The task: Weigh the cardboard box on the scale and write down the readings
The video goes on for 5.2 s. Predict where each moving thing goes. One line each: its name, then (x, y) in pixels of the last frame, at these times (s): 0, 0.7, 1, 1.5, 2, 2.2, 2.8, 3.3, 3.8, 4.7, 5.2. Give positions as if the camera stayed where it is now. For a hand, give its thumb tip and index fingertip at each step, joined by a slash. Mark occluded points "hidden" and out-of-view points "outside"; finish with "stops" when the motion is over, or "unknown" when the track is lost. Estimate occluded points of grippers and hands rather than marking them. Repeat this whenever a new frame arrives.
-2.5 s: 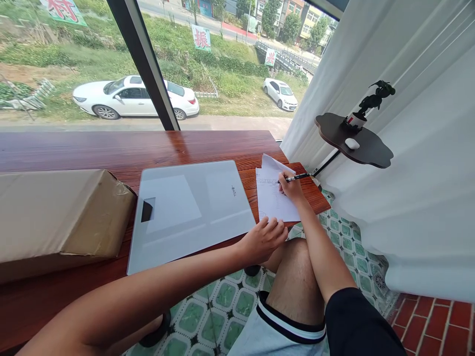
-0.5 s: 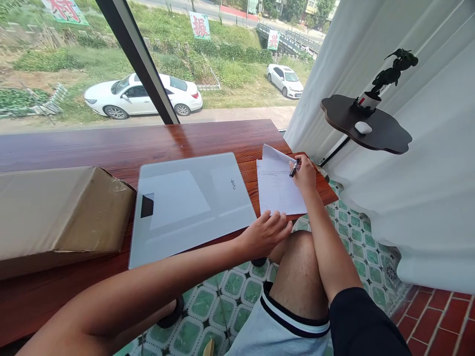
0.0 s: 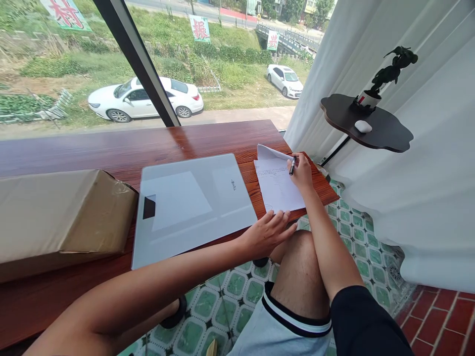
black pen: (292, 165) (298, 165) (295, 167) (297, 168) (295, 169) (292, 169) (289, 169) (284, 174) stops
left hand: (278, 237)/(297, 225) (280, 238)/(295, 227) (281, 237)/(293, 227) (281, 240)/(296, 229) (284, 243)/(298, 235) (284, 242)/(298, 234) (280, 237)/(296, 228) (279, 236)/(295, 227) (279, 237)/(295, 227) (280, 242)/(295, 236) (269, 260)/(282, 252)
right hand: (289, 161)/(291, 157) (294, 157)/(294, 158) (290, 161)/(296, 160) (290, 161)/(297, 161) (288, 161)/(292, 163) (284, 163)/(289, 162) (285, 167)/(286, 161) (289, 169)/(282, 164) (290, 170)/(284, 169) (290, 166)/(287, 162) (268, 151)/(266, 158)

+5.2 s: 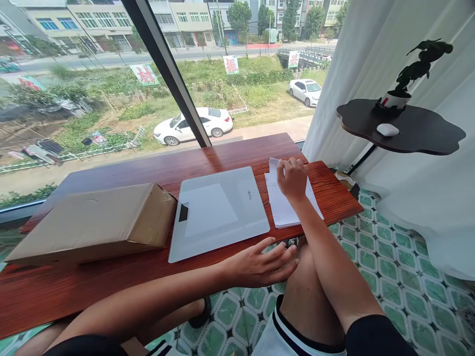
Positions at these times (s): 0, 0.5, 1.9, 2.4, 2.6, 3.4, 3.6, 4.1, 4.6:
brown cardboard box: (98, 223) (98, 223) (98, 223) (100, 226) (87, 230) (87, 230) (84, 230) (63, 225) (87, 200)
left hand: (281, 269)/(294, 263) (200, 233)/(214, 223) (34, 234)/(13, 220) (36, 235)/(35, 224) (39, 236)/(41, 225) (37, 235)/(38, 226) (28, 237)/(30, 226) outside (24, 236)/(11, 211)
right hand: (281, 162)/(280, 169) (263, 167)/(263, 177) (135, 247)/(141, 212) (120, 259)/(132, 215) (117, 263)/(127, 223) (114, 267)/(127, 226) (113, 266)/(127, 226) (111, 254)/(116, 222) (146, 215)/(148, 192)

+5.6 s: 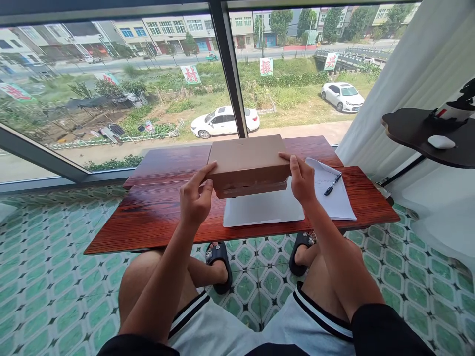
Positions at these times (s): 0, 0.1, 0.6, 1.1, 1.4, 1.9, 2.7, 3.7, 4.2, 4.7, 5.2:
brown cardboard box: (248, 164) (254, 165) (264, 169) (266, 173) stops
left hand: (211, 181)/(215, 165) (215, 178)/(220, 162) (229, 177)/(234, 164) (232, 180)/(237, 168) (232, 180)/(237, 169) (234, 182)/(238, 171) (233, 182)/(237, 171) (234, 233)/(250, 215) unknown
right hand: (294, 157)/(279, 155) (299, 155)/(284, 154) (303, 156)/(290, 160) (300, 162)/(294, 158) (299, 164)/(294, 157) (299, 164)/(296, 159) (302, 163)/(306, 153) (230, 235)/(219, 228) unknown

